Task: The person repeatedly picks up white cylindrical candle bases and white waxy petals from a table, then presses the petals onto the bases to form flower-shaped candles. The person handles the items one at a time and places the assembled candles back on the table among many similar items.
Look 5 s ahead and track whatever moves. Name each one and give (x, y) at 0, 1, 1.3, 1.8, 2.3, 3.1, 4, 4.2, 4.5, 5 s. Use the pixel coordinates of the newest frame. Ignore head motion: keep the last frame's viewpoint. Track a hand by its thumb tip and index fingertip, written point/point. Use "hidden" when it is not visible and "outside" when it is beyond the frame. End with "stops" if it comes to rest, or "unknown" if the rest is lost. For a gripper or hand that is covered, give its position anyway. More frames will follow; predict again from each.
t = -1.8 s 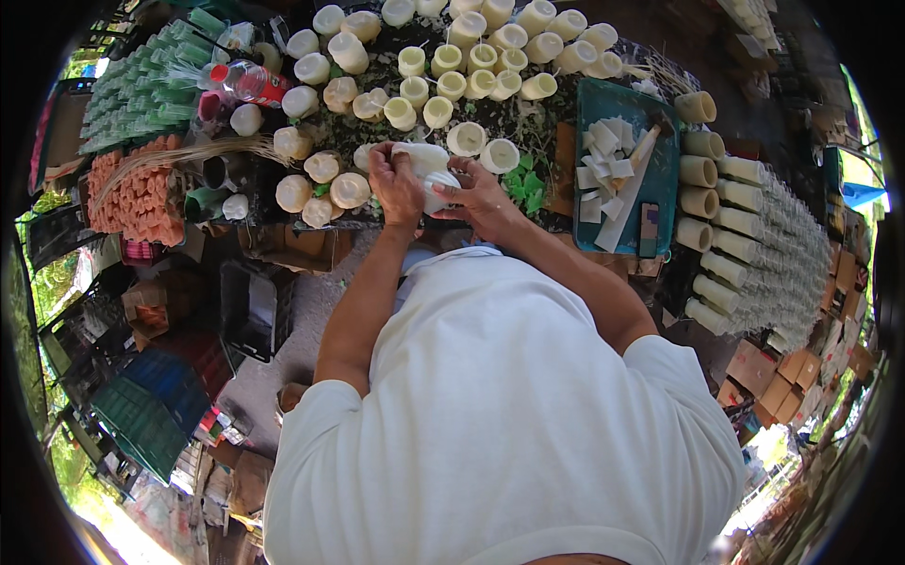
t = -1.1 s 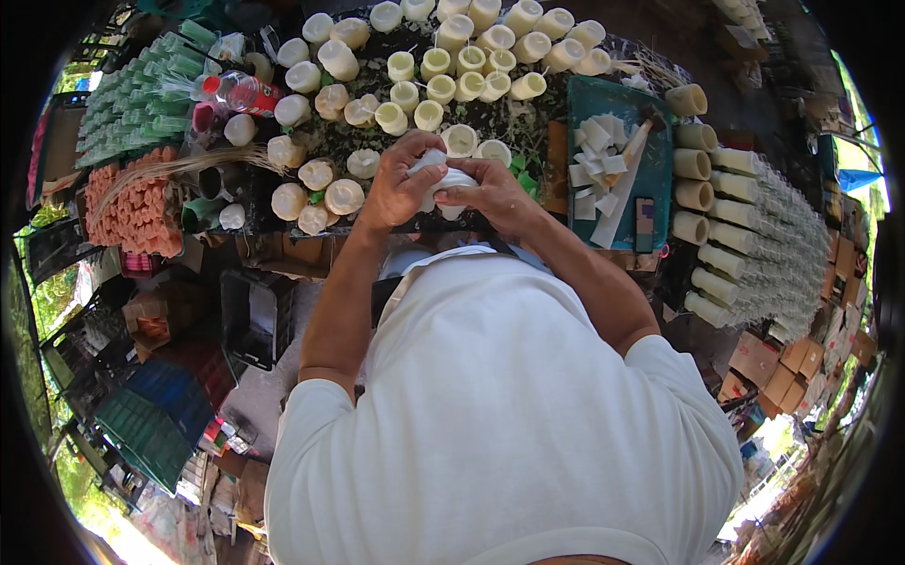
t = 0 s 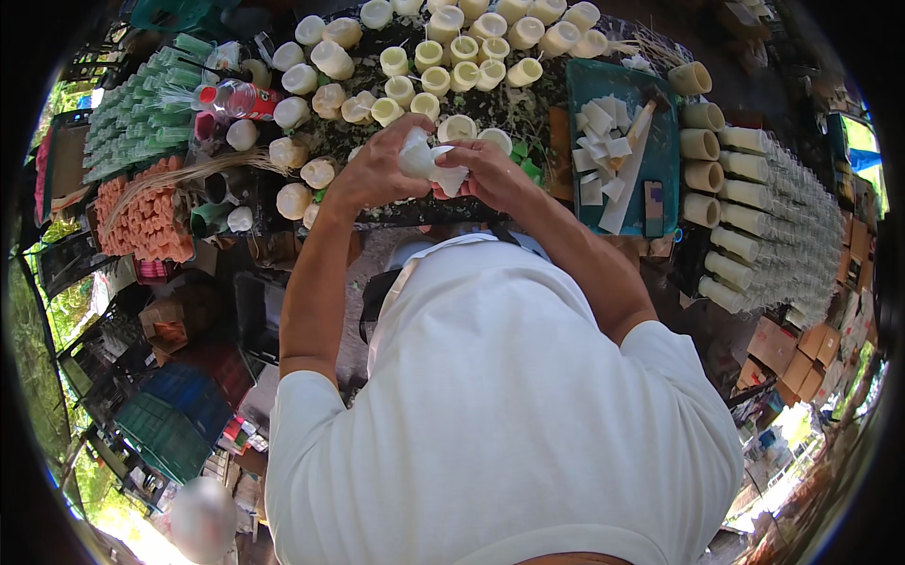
white sculpted wax candle: (450, 172) (447, 147) (445, 134) (444, 131) (462, 124) (461, 104) (446, 138) (440, 132) (427, 123) (407, 124)
white flexible candle mold: (417, 153) (419, 128) (410, 133) (404, 122) (353, 108) (424, 194) (424, 195) (421, 192) (423, 191) (428, 188)
left hand: (426, 184)/(430, 129) (434, 106)/(433, 114) (409, 103)/(424, 112) (403, 92)/(412, 99) (324, 94)/(353, 84) (418, 180)/(423, 174) (415, 176)/(424, 174) stops
right hand: (440, 159)/(431, 160) (468, 125)/(443, 129) (468, 137)/(470, 125) (464, 130)/(457, 132) (487, 124)/(477, 123) (497, 95)/(458, 84) (514, 107)/(408, 109) (512, 104)/(404, 109) (495, 133)/(404, 104) (441, 152)/(407, 106)

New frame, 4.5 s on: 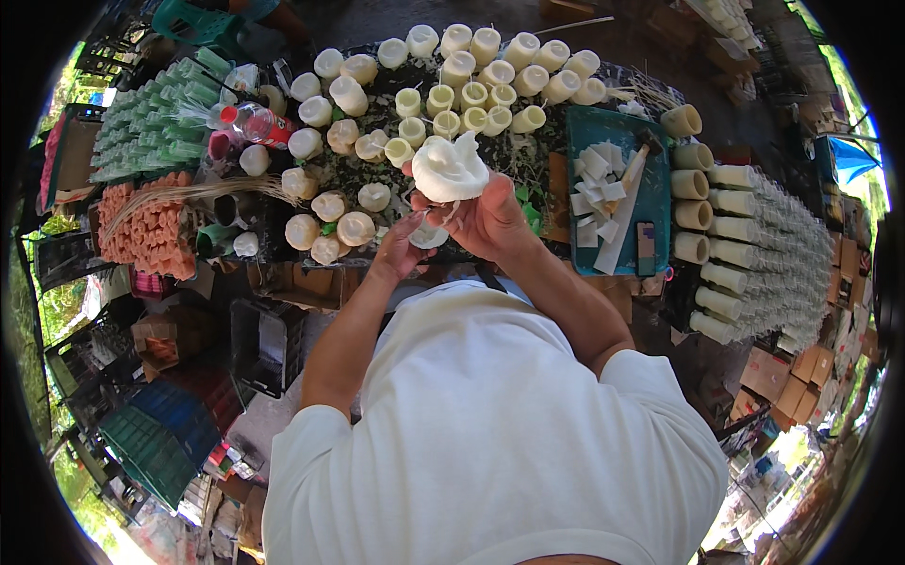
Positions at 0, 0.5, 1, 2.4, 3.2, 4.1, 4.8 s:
white sculpted wax candle: (450, 168) (431, 168) (448, 179) (411, 200) stops
white flexible candle mold: (428, 232) (433, 229) (431, 228) (393, 258) (461, 219) (469, 182) (469, 182)
white flexible candle mold: hidden hidden hidden (465, 174) (459, 173) (463, 150) (463, 150)
white flexible candle mold: hidden hidden hidden (497, 189) (493, 181) (501, 147) (501, 146)
left hand: (417, 212)/(428, 211) (421, 212)/(432, 210) (422, 208)/(434, 207) (389, 253)/(395, 243) (454, 216)/(450, 209) (364, 165)/(350, 160) (329, 153)/(303, 130)
right hand: (510, 180)/(425, 148) (461, 195)/(428, 150) (425, 221)/(449, 141) (417, 222)/(416, 183) (484, 202)/(480, 186) (502, 176)/(495, 161) (460, 233)/(457, 222)

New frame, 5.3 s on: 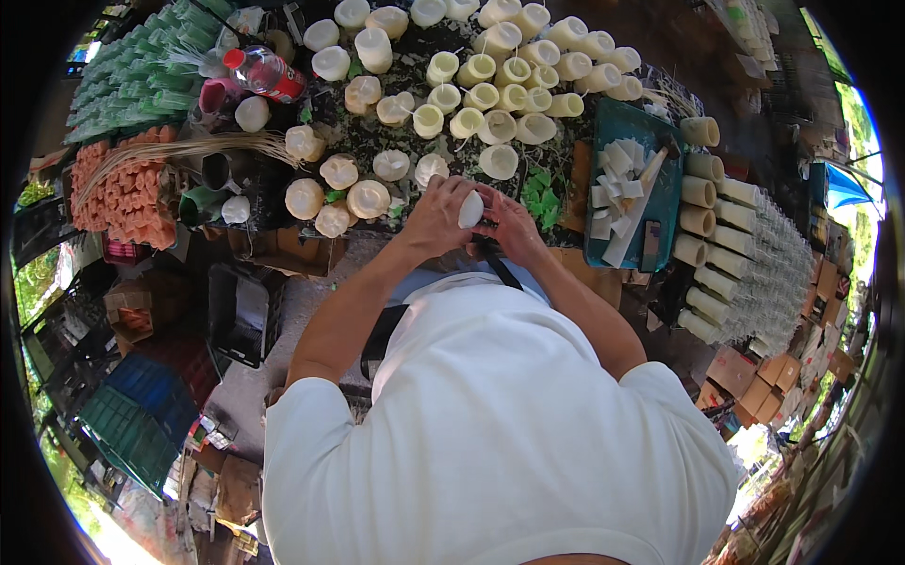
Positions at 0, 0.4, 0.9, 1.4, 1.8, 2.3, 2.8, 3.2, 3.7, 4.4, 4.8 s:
white flexible candle mold: (470, 209) (470, 205) (470, 208) (474, 210) (471, 212) (478, 214) (498, 196) (498, 189) (510, 188) (502, 167) (525, 169)
white sculpted wax candle: hidden hidden hidden hidden hidden (480, 241) (493, 222) (510, 207) (527, 210) stops
left hand: (461, 228)/(468, 181) (468, 221)/(447, 200) (457, 211)/(448, 202) (458, 208)/(454, 207) (439, 210)/(451, 212) (441, 193)/(464, 202) (472, 198)/(473, 184) (502, 183)/(469, 192) (506, 193)/(486, 176) (475, 149)/(478, 143) (486, 153)/(491, 144)
right hand: (491, 196)/(477, 190) (480, 200)/(479, 192) (477, 198)/(480, 191) (487, 184)/(490, 192) (496, 185)/(486, 195) (493, 197)/(482, 209) (509, 201)/(502, 180) (490, 227)/(499, 176) (523, 205)/(503, 180) (531, 206)/(500, 188) (534, 212)/(509, 191)

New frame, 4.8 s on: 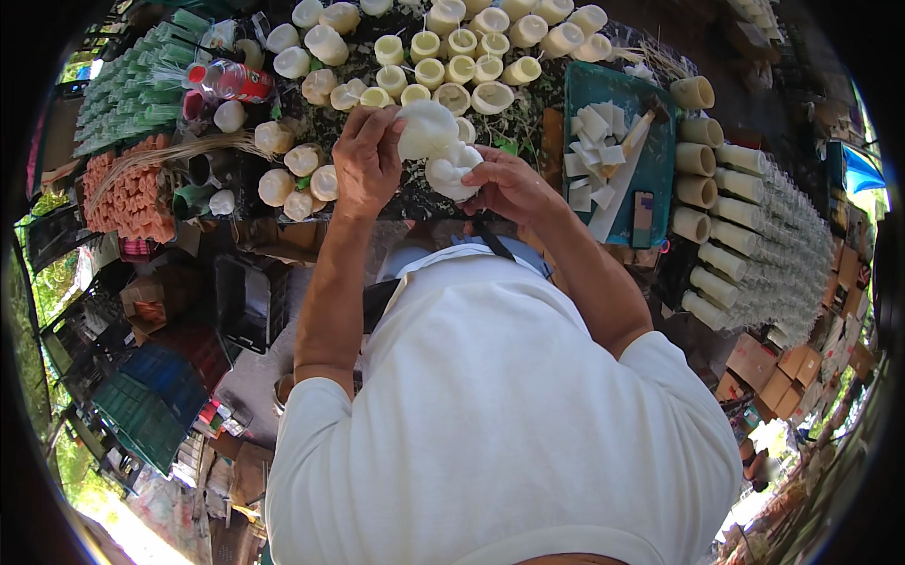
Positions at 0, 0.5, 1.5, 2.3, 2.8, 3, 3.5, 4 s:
white flexible candle mold: (426, 129) (432, 139) (394, 207) (372, 233) (420, 208) (462, 196) (489, 143) (491, 129)
white sculpted wax candle: (454, 171) (458, 180) (487, 131) (422, 166) (419, 169) (419, 169) hidden hidden
left hand: (402, 121)/(402, 111) (397, 139)/(415, 115) (373, 197)/(382, 191) (367, 240)/(361, 222) (407, 213)/(408, 193) (454, 197)/(451, 181) (461, 148)/(451, 138) (437, 126)/(435, 125)
right hand: (466, 176)/(443, 159) (471, 182)/(453, 176) (487, 138)/(492, 119) (429, 171)/(438, 153) (446, 198)/(440, 191) (479, 202)/(475, 188) (502, 138)/(508, 136) (508, 120)/(512, 121)

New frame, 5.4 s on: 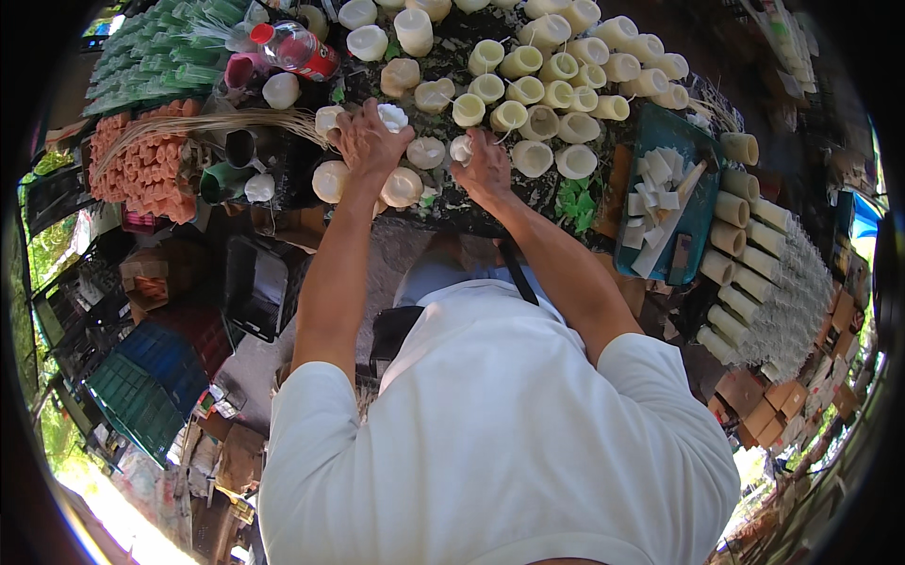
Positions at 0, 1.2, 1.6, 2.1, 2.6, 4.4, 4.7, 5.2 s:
white flexible candle mold: (368, 42) (368, 38) (498, 225) (498, 205) (495, 207) (504, 221) (503, 209) (500, 201)
left hand: (407, 132)/(377, 103) (394, 54)/(348, 39) (487, 247)/(493, 195) (498, 215)/(476, 194) (475, 205)/(468, 198) (484, 208)/(484, 209) (499, 215)/(496, 204) (492, 204)/(493, 209)
right hand: (458, 167)/(470, 131) (512, 236)/(519, 219) (506, 220)/(499, 203) (503, 201)/(510, 190) (510, 197)/(510, 191) (518, 218)/(512, 198) (512, 236)/(522, 197) (536, 215)/(539, 202)

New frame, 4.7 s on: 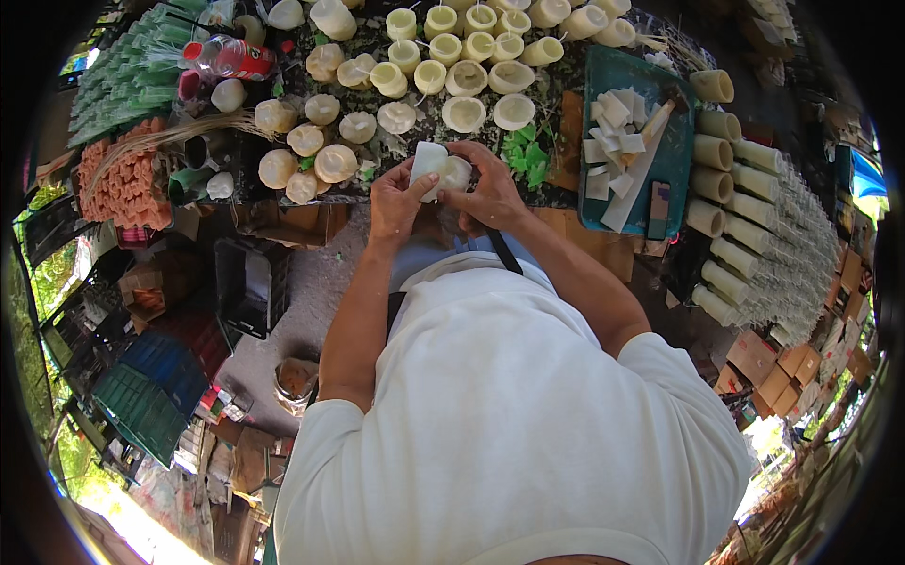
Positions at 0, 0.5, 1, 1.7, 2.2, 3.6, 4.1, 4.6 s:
white flexible candle mold: (430, 168) (422, 159) (425, 156) (411, 143) (388, 151) (408, 188) (399, 208) (423, 199)
white sculpted wax candle: (455, 174) (452, 160) (463, 157) (463, 143) (452, 147) (459, 171) (491, 164) (450, 131)
left hand: (430, 176)/(429, 166) (417, 164)/(421, 169) (405, 157)/(414, 158) (383, 147)/(389, 158) (344, 141)/(358, 154) (420, 189)/(401, 162) (399, 204)/(391, 186) (426, 197)/(423, 178)
right hand: (442, 194)/(452, 153) (466, 169)/(468, 155) (483, 152)/(483, 152) (487, 135)/(480, 135) (481, 136)/(474, 137) (497, 145)/(464, 140) (508, 184)/(497, 149) (473, 142)/(472, 125)

